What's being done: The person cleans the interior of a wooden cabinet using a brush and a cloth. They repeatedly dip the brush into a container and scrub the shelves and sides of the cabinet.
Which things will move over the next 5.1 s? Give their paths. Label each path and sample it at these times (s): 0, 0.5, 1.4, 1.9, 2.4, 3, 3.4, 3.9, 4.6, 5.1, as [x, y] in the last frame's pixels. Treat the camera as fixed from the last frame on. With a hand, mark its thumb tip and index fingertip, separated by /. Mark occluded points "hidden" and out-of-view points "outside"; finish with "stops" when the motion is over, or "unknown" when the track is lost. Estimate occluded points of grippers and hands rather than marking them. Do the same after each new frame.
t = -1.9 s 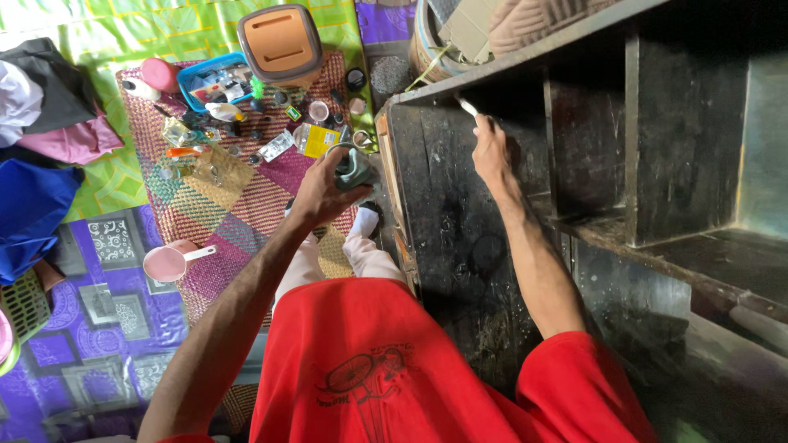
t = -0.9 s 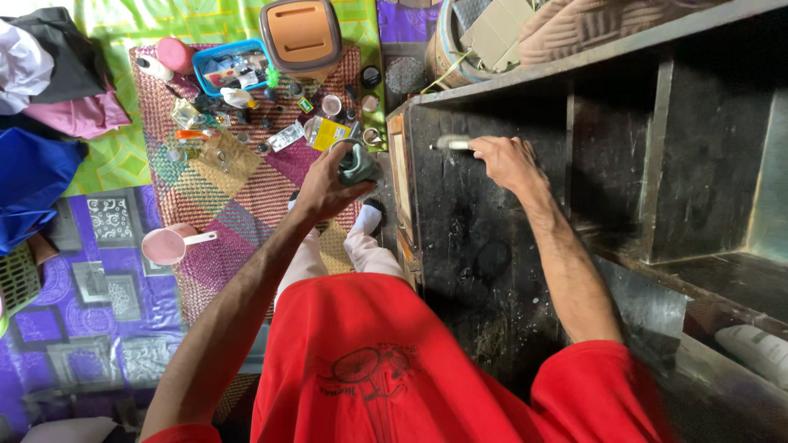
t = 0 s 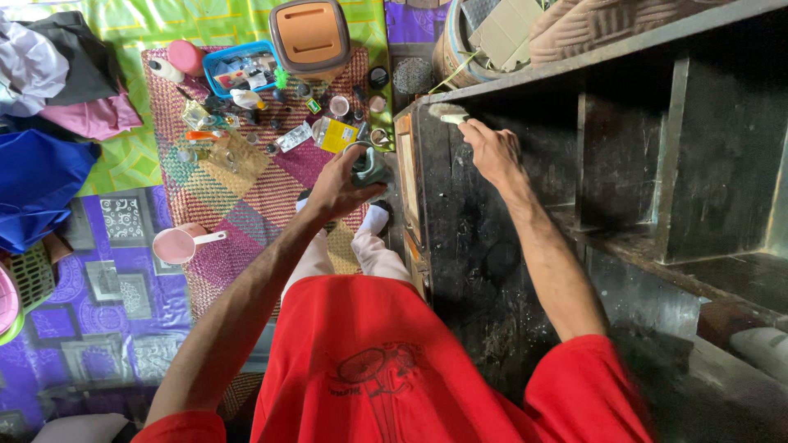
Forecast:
small white-handled brush: [453, 116] [461, 162] [488, 125] [484, 171] [479, 129] [530, 133] [492, 165] [552, 149] [554, 185] [515, 184]
pale blue-green cloth: [371, 167] [374, 165] [380, 175] [381, 172] [385, 172] [382, 176] [389, 175] [418, 171] [441, 164] [446, 164]
left hand: [382, 191]/[368, 154] [386, 187]/[373, 152] [388, 196]/[376, 160] [389, 194]/[376, 157] [393, 194]/[382, 157] [392, 194]/[382, 163] [399, 193]/[388, 164] [428, 190]/[418, 158] [451, 187]/[442, 157] [455, 185]/[446, 153]
right hand: [474, 132]/[462, 124] [485, 171]/[475, 164] [509, 154]/[498, 143] [507, 196]/[496, 188] [491, 157]/[483, 145] [535, 158]/[538, 142] [503, 193]/[500, 178] [535, 176]/[546, 159] [547, 185]/[544, 185] [506, 208]/[512, 199]

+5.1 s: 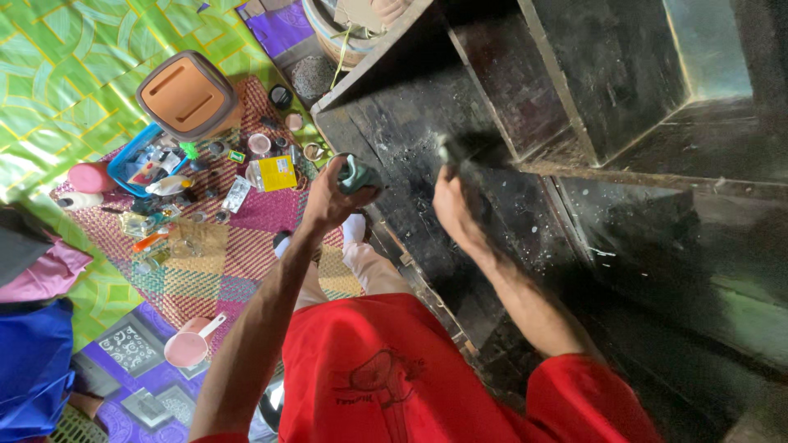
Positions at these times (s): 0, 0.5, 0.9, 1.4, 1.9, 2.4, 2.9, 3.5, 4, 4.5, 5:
small white-handled brush: [446, 155] [465, 139] [457, 160] [486, 181] [482, 183] [489, 178] [536, 156] [531, 114] [527, 98] [465, 145] [458, 144]
pale blue-green cloth: [358, 176] [358, 176] [389, 159] [525, 96] [530, 97] [502, 96] [506, 78] [486, 59] [427, 80] [431, 96] [436, 108]
left hand: [376, 192]/[355, 164] [375, 192]/[353, 161] [403, 172]/[384, 142] [519, 121]/[513, 68] [520, 131]/[517, 71] [507, 113]/[546, 100] [475, 94]/[504, 85] [447, 123]/[472, 104] [404, 122]/[419, 96] [415, 107]/[439, 88] [432, 101]/[437, 86]
right hand: [448, 182]/[450, 171] [457, 159]/[458, 150] [466, 178]/[468, 169] [514, 187]/[504, 183] [506, 192]/[496, 191] [507, 199]/[511, 192] [535, 186]/[544, 164] [512, 111]/[529, 108] [505, 110]/[510, 113] [455, 174]/[465, 167] [452, 172]/[463, 159]

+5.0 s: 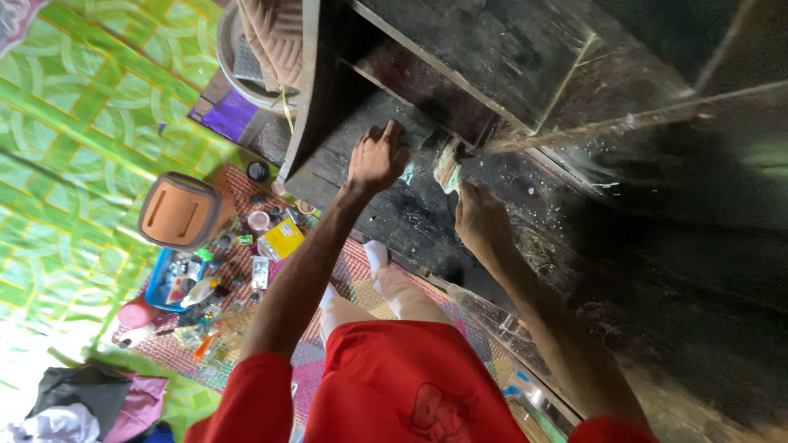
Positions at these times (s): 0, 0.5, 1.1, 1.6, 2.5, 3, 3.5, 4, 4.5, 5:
small white-handled brush: [449, 171] [450, 214] [483, 269] [616, 164] [533, 229] [493, 279] [490, 295] [498, 270] [513, 268] [611, 289]
pale blue-green cloth: [409, 148] [389, 182] [429, 210] [552, 43] [453, 38] [453, 38] hidden hidden hidden hidden
left hand: [403, 149]/[400, 132] [383, 205]/[377, 185] [432, 246]/[419, 217] [634, 66]/[628, 8] [490, 219]/[487, 195] [453, 317]/[451, 297] [464, 324]/[455, 309] [479, 330]/[465, 312] [498, 331]/[487, 315] [562, 344]/[552, 326]
right hand: [459, 200]/[462, 181] [466, 229]/[468, 218] [491, 299]/[489, 269] [629, 221]/[618, 193] [554, 262]/[550, 242] [515, 292]/[512, 282] [498, 302]/[501, 292] [489, 275]/[496, 269] [512, 276]/[514, 270] [594, 289]/[593, 292]

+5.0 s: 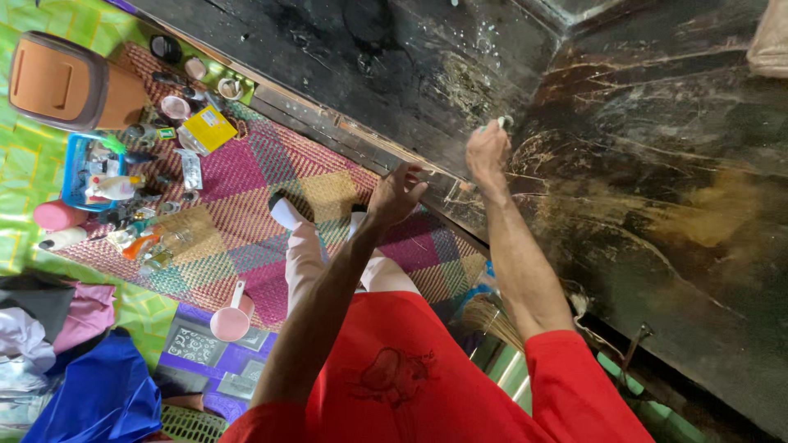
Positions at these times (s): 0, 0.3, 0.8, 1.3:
small white-handled brush: [502, 124] [444, 110] [482, 133] [503, 111]
right hand: [482, 127]/[485, 132] [448, 110]/[448, 109] [461, 137]/[465, 141] [496, 115]/[496, 114]

